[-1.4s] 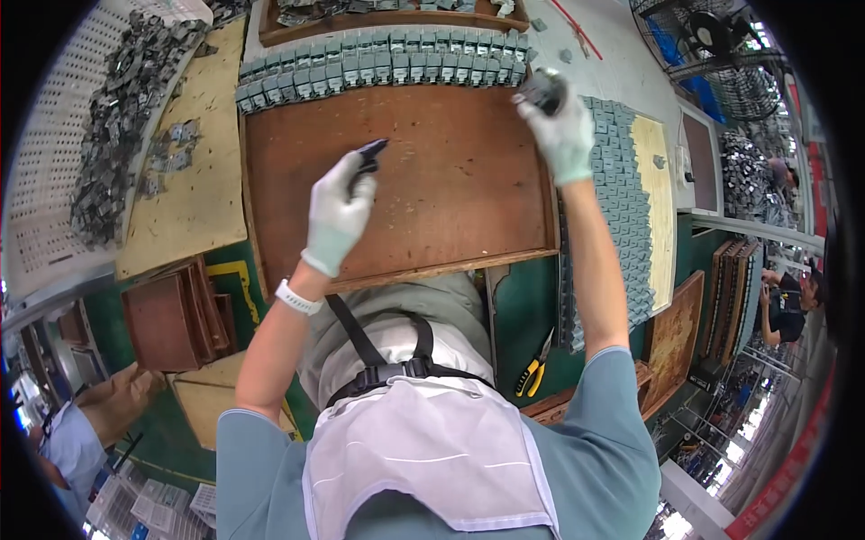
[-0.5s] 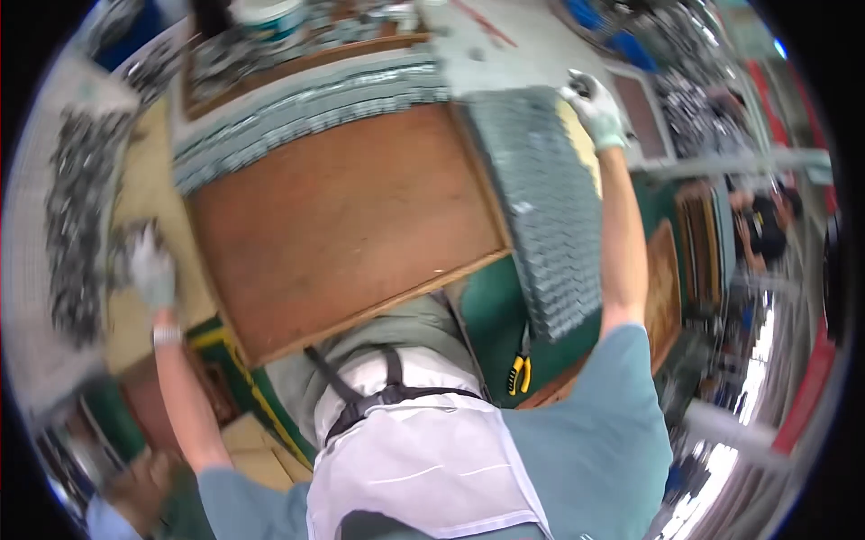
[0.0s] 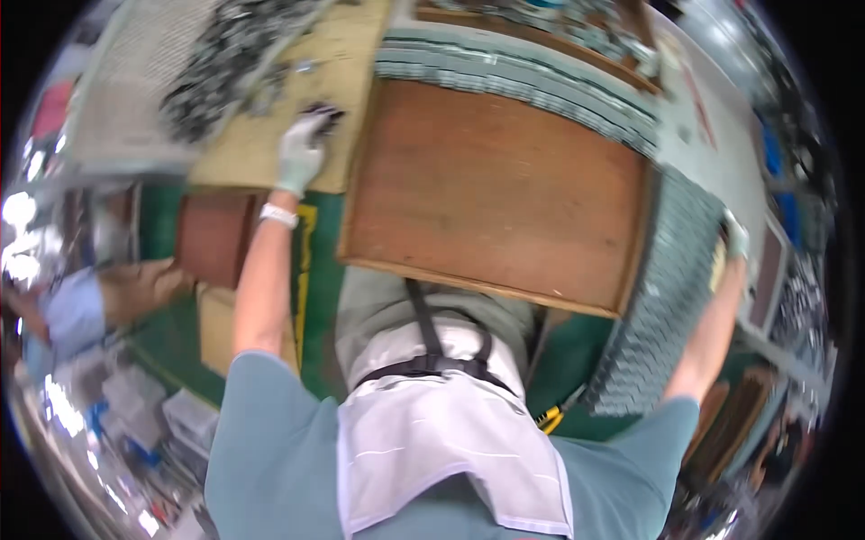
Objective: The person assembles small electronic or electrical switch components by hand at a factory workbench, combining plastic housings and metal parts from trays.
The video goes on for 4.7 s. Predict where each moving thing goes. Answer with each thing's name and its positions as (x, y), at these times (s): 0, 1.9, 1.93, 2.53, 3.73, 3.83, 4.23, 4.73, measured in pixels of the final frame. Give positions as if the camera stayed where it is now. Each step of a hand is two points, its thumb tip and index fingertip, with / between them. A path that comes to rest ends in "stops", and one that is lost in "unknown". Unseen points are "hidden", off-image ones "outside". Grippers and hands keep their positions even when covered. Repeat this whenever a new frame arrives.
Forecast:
small black hand tool: (322, 116) (472, 201) (472, 201) (475, 212) (497, 192) (490, 178) (486, 161) (477, 172)
grey plastic switch housing: (727, 227) (497, 218) (498, 218) (497, 232) (506, 214) (495, 195) (513, 187) (510, 194)
metal switch bracket: (326, 124) (476, 223) (476, 224) (478, 234) (496, 214) (490, 196) (509, 199) (505, 205)
left hand: (317, 135)/(325, 115) (462, 213)/(476, 206) (462, 213)/(477, 207) (463, 223)/(479, 215) (505, 243)/(507, 203) (485, 214)/(489, 186) (494, 211)/(495, 163) (520, 213)/(522, 190)
right hand: (732, 209)/(728, 212) (493, 235)/(513, 237) (494, 236)/(514, 238) (490, 249)/(503, 232) (523, 200)/(510, 208) (512, 196)/(508, 195) (501, 207)/(522, 173) (512, 210)/(520, 170)

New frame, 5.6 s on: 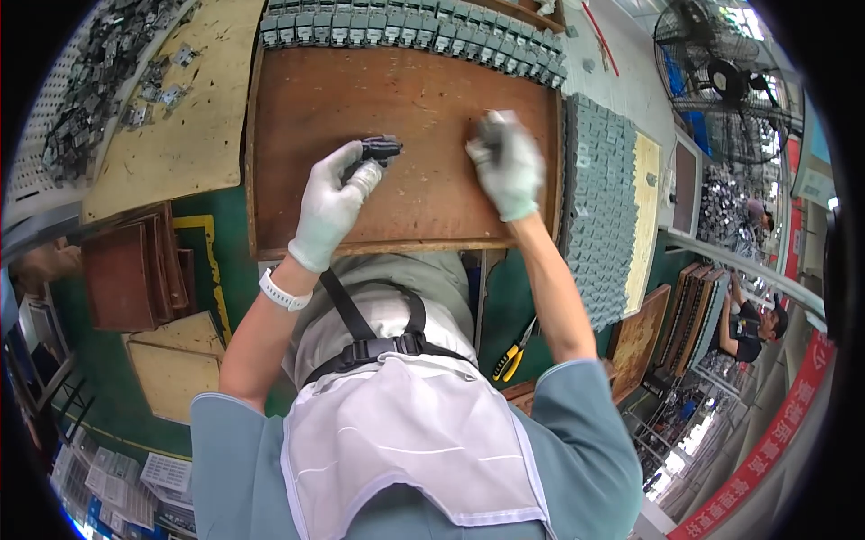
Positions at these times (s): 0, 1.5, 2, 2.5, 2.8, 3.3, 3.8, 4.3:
small black hand tool: (378, 147) (351, 127) (333, 130) (353, 109) (359, 138) (381, 192) (397, 192) (382, 179)
grey plastic switch housing: (489, 135) (356, 162) (346, 163) (364, 142) (374, 176) (346, 172) (356, 167) (348, 145)
metal switch bracket: hidden hidden hidden (361, 125) (373, 162) (373, 167) (377, 165) (367, 149)
small screwdriver: hidden hidden hidden (432, 110) (416, 149) (417, 174) (418, 157) (418, 142)
left hand: (377, 167)/(391, 147) (354, 179)/(369, 126) (342, 177)/(342, 144) (375, 173)/(370, 111) (384, 215)/(375, 141) (306, 179)/(353, 130) (296, 161)/(378, 132) (295, 134)/(360, 126)
right hand: (478, 136)/(497, 115) outside outside (432, 120)/(432, 107) (409, 161)/(409, 144) (421, 183)/(418, 165) (415, 182)/(409, 169) (412, 160)/(407, 137)

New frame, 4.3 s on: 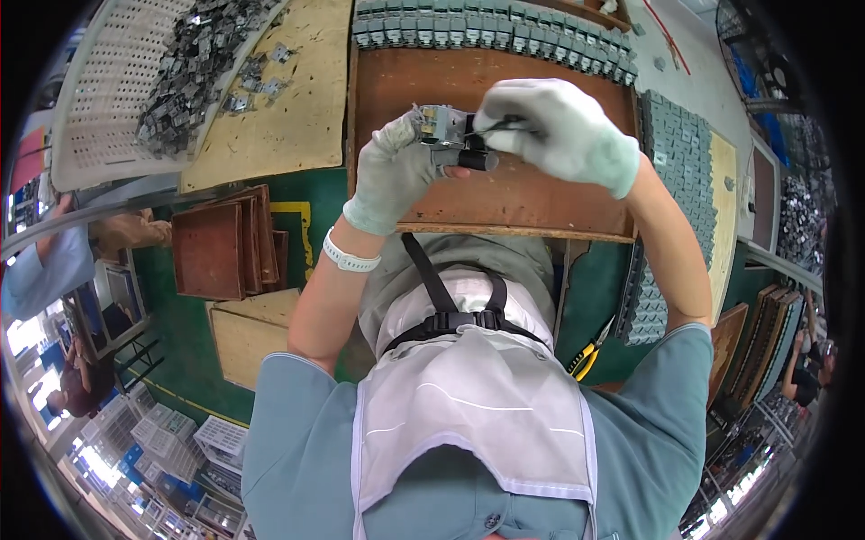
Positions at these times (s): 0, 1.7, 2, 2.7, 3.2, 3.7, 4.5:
small black hand tool: (472, 158) (387, 134) (396, 128) (384, 117) (402, 114) (388, 110) (399, 116)
grey plastic switch housing: (441, 127) (387, 137) (403, 129) (395, 130) (396, 127) (397, 123) (410, 134)
red-handled brush: hidden hidden hidden outside (477, 7) (567, 26) (673, 85)
left hand: (393, 115)/(451, 111) (409, 144)/(408, 127) (400, 148)/(399, 131) (400, 142)/(396, 122) (398, 146)/(410, 119) (404, 141)/(404, 107) (404, 149)/(409, 116)
right hand: (498, 142)/(492, 121) outside unknown

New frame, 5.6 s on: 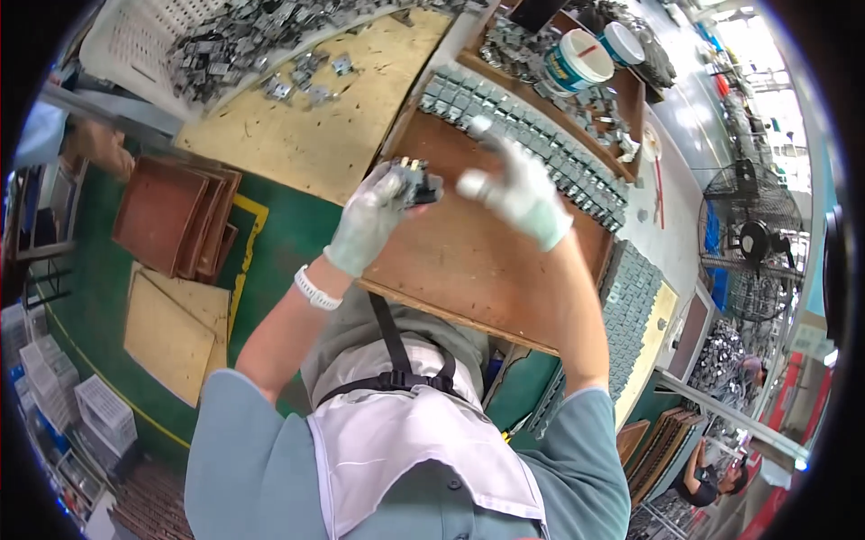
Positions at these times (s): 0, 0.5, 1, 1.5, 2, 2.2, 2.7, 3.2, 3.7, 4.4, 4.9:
small black hand tool: (427, 193) (407, 189) (334, 114) (328, 126) (295, 132) (353, 135) (317, 118) (394, 180) (420, 183) (444, 220) (456, 233)
grey plastic switch housing: (412, 181) (429, 151) (434, 124) (425, 119) stops
metal switch bracket: hidden (423, 161) (429, 130) hidden hidden hidden hidden hidden hidden hidden hidden
grey plastic switch housing: hidden hidden hidden hidden (650, 256) (640, 254) (609, 249) (570, 243) (557, 244) (471, 235) (473, 254)
metal switch bracket: hidden hidden hidden hidden hidden hidden (326, 120) (407, 187) (433, 193) (450, 239) (456, 254)
left hand: (401, 175)/(420, 168) (393, 155)/(411, 153) (346, 119)/(334, 106) (314, 138)/(330, 114) (313, 140)/(315, 119) (355, 140)/(356, 125) (333, 125)/(325, 114) (410, 206)/(411, 176) (433, 204)/(445, 185) (440, 233)/(453, 221) (441, 244)/(456, 240)
right hand: (474, 175)/(488, 119) (416, 170)/(435, 128) (431, 144)/(446, 109) (629, 274)/(634, 276) (649, 251)/(655, 257) (675, 280)/(670, 280) (671, 260)/(674, 265) (565, 244)/(571, 230) (550, 245)/(556, 233) (466, 251)/(470, 239) (458, 273)/(480, 249)

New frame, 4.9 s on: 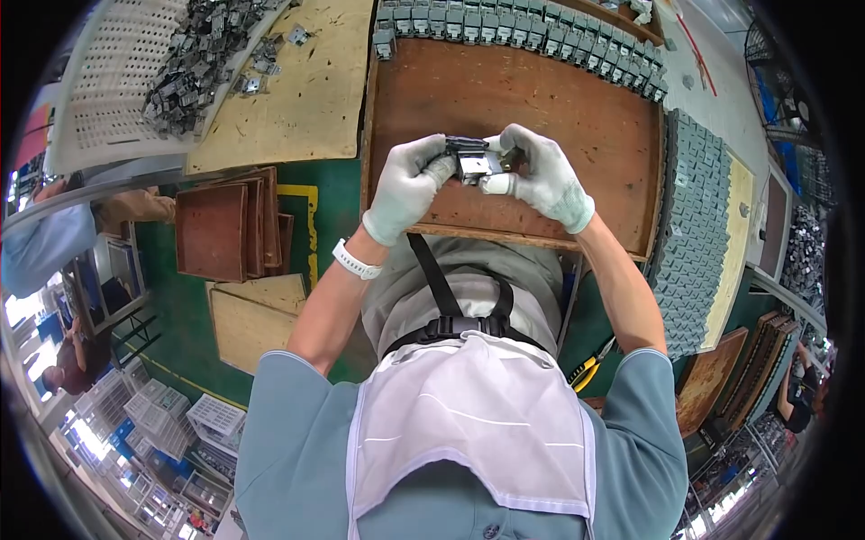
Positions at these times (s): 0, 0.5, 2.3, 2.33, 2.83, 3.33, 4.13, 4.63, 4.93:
small black hand tool: (465, 143) (395, 83) (364, 87) (377, 89) (427, 121) (459, 134) (389, 105) (308, 109) (308, 93)
grey plastic switch housing: (492, 161) (427, 76) (397, 46) stops
metal switch bracket: (473, 166) (427, 87) hidden hidden hidden hidden hidden hidden hidden
grey plastic switch housing: hidden hidden (647, 100) (626, 96) (464, 122) (489, 150) (422, 45) (415, 48) (415, 48)
metal switch bracket: hidden hidden (369, 108) (382, 111) (442, 139) (467, 156) hidden hidden hidden
left hand: (454, 160)/(469, 151) (401, 108)/(402, 85) (375, 116)/(372, 84) (392, 124)/(391, 91) (431, 140)/(441, 121) (445, 151)/(461, 141) (388, 130)/(389, 101) (307, 136)/(308, 105) (308, 112)/(293, 86)
right hand: (480, 185)/(500, 152) (414, 101)/(432, 56) (662, 111)/(658, 93) (623, 108)/(618, 87) (465, 145)/(462, 124) (482, 165)/(495, 139) (421, 60)/(423, 27) (621, 100)/(626, 78) (728, 167)/(729, 159)

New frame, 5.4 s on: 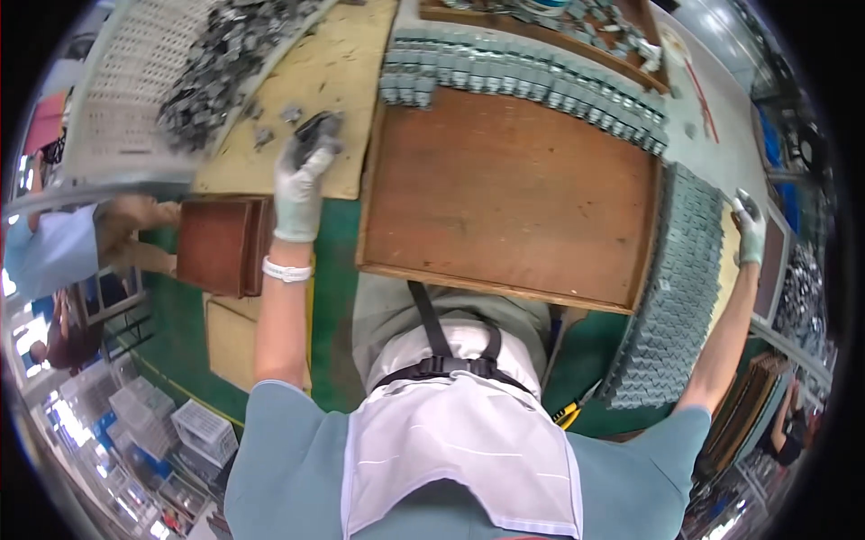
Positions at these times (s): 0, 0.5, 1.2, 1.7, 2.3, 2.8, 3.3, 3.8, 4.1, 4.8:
small black hand tool: (312, 128) (416, 161) (445, 176) (457, 182) (320, 118) (301, 123) (356, 113) (327, 116) (322, 147) (439, 161)
grey plastic switch housing: (739, 205) (447, 164) (469, 196) (483, 201) (449, 91) (441, 90) stops
metal switch bracket: (326, 140) (431, 181) (450, 200) (466, 204) (455, 101) hidden hidden hidden hidden hidden
grey plastic switch housing: hidden hidden hidden hidden hidden hidden hidden hidden (654, 157) (489, 168)
metal switch bracket: hidden (324, 119) (324, 119) (324, 119) (324, 119) (324, 124) (365, 121) (330, 130) (320, 162) (449, 184)
left hand: (329, 148)/(329, 121) (415, 179)/(426, 155) (436, 192)/(452, 181) (446, 197)/(462, 187) (343, 135)/(331, 109) (325, 126)/(314, 105) (327, 125)/(331, 113) (325, 118)/(333, 109) (334, 161)/(341, 131) (440, 185)/(453, 162)
right hand: (737, 196)/(738, 190) (463, 179)/(453, 152) (472, 213)/(485, 209) (472, 222)/(484, 188) (451, 106)/(460, 71) (712, 197)/(716, 184) (717, 220)/(714, 214) (730, 170)/(724, 171) (645, 148)/(642, 140) (490, 180)/(485, 159)

